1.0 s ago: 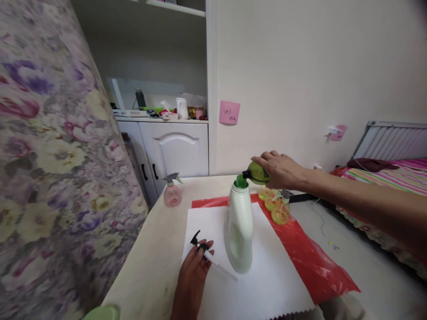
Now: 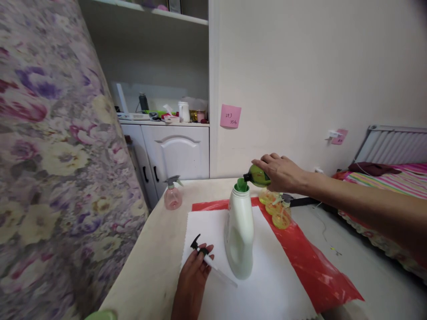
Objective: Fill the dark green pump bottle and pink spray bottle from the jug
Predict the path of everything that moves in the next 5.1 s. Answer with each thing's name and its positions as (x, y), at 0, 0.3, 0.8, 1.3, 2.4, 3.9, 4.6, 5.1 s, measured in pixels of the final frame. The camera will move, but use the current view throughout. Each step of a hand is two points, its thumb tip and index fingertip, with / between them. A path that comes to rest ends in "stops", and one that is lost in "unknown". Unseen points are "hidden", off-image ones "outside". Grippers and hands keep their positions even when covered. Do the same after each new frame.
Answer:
dark green bottle: (261, 175) (261, 175) (260, 174) (260, 173) (260, 171) (252, 167) (254, 170) (257, 171)
right hand: (272, 182)/(253, 164) (271, 182)/(252, 164) (271, 181)/(253, 164) (272, 178)/(252, 164) (269, 176)/(250, 163) (254, 184)/(235, 178) (259, 189)/(237, 180) (261, 186)/(242, 178)

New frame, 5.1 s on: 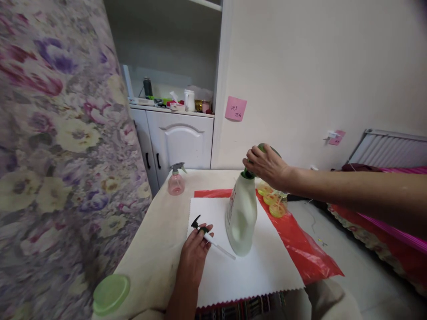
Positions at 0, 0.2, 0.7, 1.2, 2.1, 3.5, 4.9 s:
dark green bottle: (263, 158) (264, 167) (281, 252) (278, 275) (283, 263) (283, 265) (303, 273)
black pump head with white tube: (202, 230) (201, 230) (205, 229) (235, 243) (266, 251) (267, 243) (275, 239)
left hand: (205, 232)/(204, 225) (205, 232)/(204, 224) (211, 231)/(206, 225) (245, 247)/(231, 235) (279, 255)/(262, 243) (281, 249)/(267, 240) (285, 246)/(273, 235)
right hand: (265, 172)/(248, 164) (270, 172)/(252, 163) (282, 265)/(279, 227) (286, 307)/(277, 250) (292, 296)/(279, 244) (287, 289)/(281, 244) (317, 285)/(284, 251)

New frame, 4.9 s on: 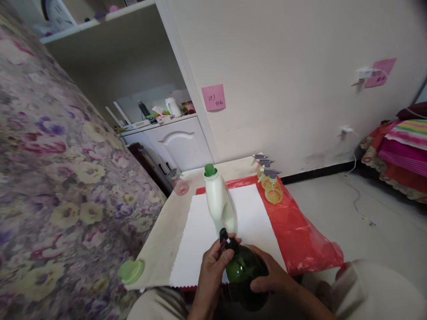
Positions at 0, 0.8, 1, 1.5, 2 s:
dark green bottle: (247, 276) (244, 281) stops
black pump head with white tube: (227, 240) (224, 239) (223, 240) (217, 241) (216, 244)

